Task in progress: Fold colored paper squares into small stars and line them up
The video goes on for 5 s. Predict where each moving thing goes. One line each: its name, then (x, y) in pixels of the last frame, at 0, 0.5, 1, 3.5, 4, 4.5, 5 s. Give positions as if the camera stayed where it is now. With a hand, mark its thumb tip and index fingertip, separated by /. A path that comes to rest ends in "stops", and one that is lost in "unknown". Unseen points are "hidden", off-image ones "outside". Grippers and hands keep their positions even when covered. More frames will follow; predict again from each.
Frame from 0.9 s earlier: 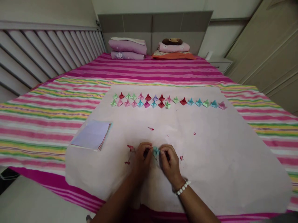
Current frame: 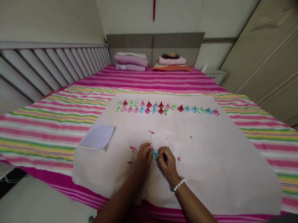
turquoise paper star: (156, 154) (155, 155) (155, 155) hidden (173, 112) stops
right hand: (160, 154)/(159, 156) (158, 156)/(156, 157) (160, 157)/(157, 157) (165, 112)/(165, 114) (154, 145)/(154, 143) stops

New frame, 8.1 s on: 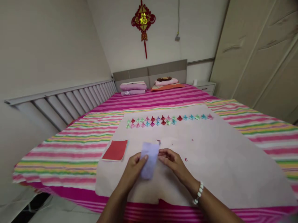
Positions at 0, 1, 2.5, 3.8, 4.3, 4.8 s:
lavender paper square: (149, 160) (167, 157) (171, 175) (170, 178) (169, 186) (172, 176)
left hand: (149, 155)/(149, 160) (156, 163)/(159, 157) (171, 177)/(169, 178) (167, 172)/(166, 174) (165, 163)/(164, 165) (168, 174)/(167, 176)
right hand: (160, 157)/(158, 153) (176, 163)/(177, 166) (172, 170)/(170, 163) (168, 175)/(172, 177) (166, 182)/(173, 185) (173, 169)/(177, 177)

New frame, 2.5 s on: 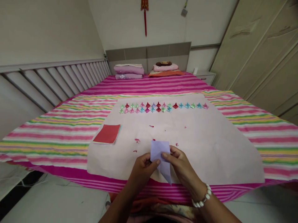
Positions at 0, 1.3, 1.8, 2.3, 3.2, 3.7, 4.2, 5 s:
lavender paper square: (161, 158) (160, 160) (158, 167) (162, 159) (163, 162) (161, 158) (160, 163) (160, 159)
left hand: (160, 159)/(159, 160) (157, 155)/(156, 157) (155, 147)/(155, 149) (158, 157)/(157, 158) (159, 159)/(159, 160) (164, 161)/(157, 148) (156, 159)/(155, 146) (155, 169)/(158, 148)
right hand: (162, 153)/(161, 147) (158, 158)/(161, 160) (156, 164)/(161, 166) (164, 152)/(166, 160) (162, 158)/(163, 159) (162, 158)/(160, 160) (164, 157)/(159, 159) (171, 152)/(165, 147)

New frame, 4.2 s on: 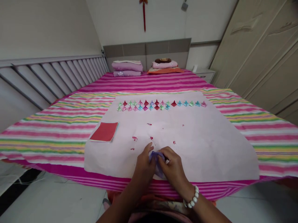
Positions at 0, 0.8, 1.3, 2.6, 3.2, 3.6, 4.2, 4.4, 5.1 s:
lavender paper square: (157, 161) (157, 157) (156, 167) (159, 150) (160, 156) (161, 158) (158, 154) stops
left hand: (153, 157)/(152, 143) (152, 167)/(154, 146) (156, 153)/(155, 150) (154, 157)/(147, 140) (153, 158)/(155, 159) (153, 160)/(159, 161) (156, 157)/(161, 154) (154, 158)/(158, 155) (159, 162)/(157, 162)
right hand: (160, 155)/(156, 157) (168, 150)/(162, 145) (155, 157)/(158, 159) (160, 155)/(163, 159) (161, 157)/(161, 159) (162, 158)/(162, 158) (161, 154)/(162, 153) (163, 155)/(163, 145) (160, 157)/(161, 159)

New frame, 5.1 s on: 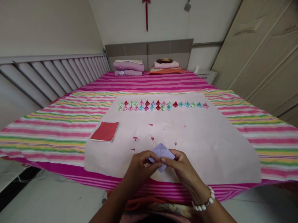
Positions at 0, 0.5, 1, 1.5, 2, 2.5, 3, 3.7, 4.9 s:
lavender paper square: (162, 155) (163, 157) (159, 152) (158, 154) (158, 163) (161, 160) (162, 160) (162, 161) (162, 154)
left hand: (161, 163)/(159, 164) (159, 160)/(160, 158) (155, 157)/(157, 154) (155, 160)/(157, 150) (158, 159)/(158, 161) (161, 157)/(159, 162) (156, 153)/(152, 163) (159, 156)/(155, 164) (151, 154)/(157, 149)
right hand: (162, 158)/(163, 160) (162, 157)/(165, 158) (165, 156)/(165, 145) (163, 158)/(161, 149) (160, 161)/(162, 166) (163, 157)/(167, 162) (165, 149)/(166, 161) (163, 157)/(163, 158) (164, 153)/(162, 156)

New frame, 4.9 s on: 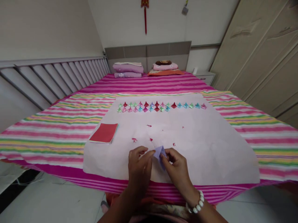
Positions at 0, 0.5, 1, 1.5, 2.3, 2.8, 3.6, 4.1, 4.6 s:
lavender paper square: (160, 155) (157, 157) (158, 157) (158, 156) (163, 159) (166, 163) (168, 165) (169, 165) (172, 171)
left hand: (150, 155)/(155, 150) (155, 157)/(159, 151) (153, 157)/(158, 152) (155, 153)/(150, 144) (156, 157)/(160, 151) (161, 166)/(161, 159) (163, 169)/(159, 165) (164, 168)/(163, 165) (169, 178)/(164, 175)
right hand: (162, 154)/(160, 157) (161, 156)/(157, 156) (166, 156)/(161, 155) (156, 158)/(157, 156) (164, 151)/(160, 155) (164, 151)/(161, 154) (165, 153)/(164, 157) (165, 153)/(165, 158) (168, 157)/(168, 165)

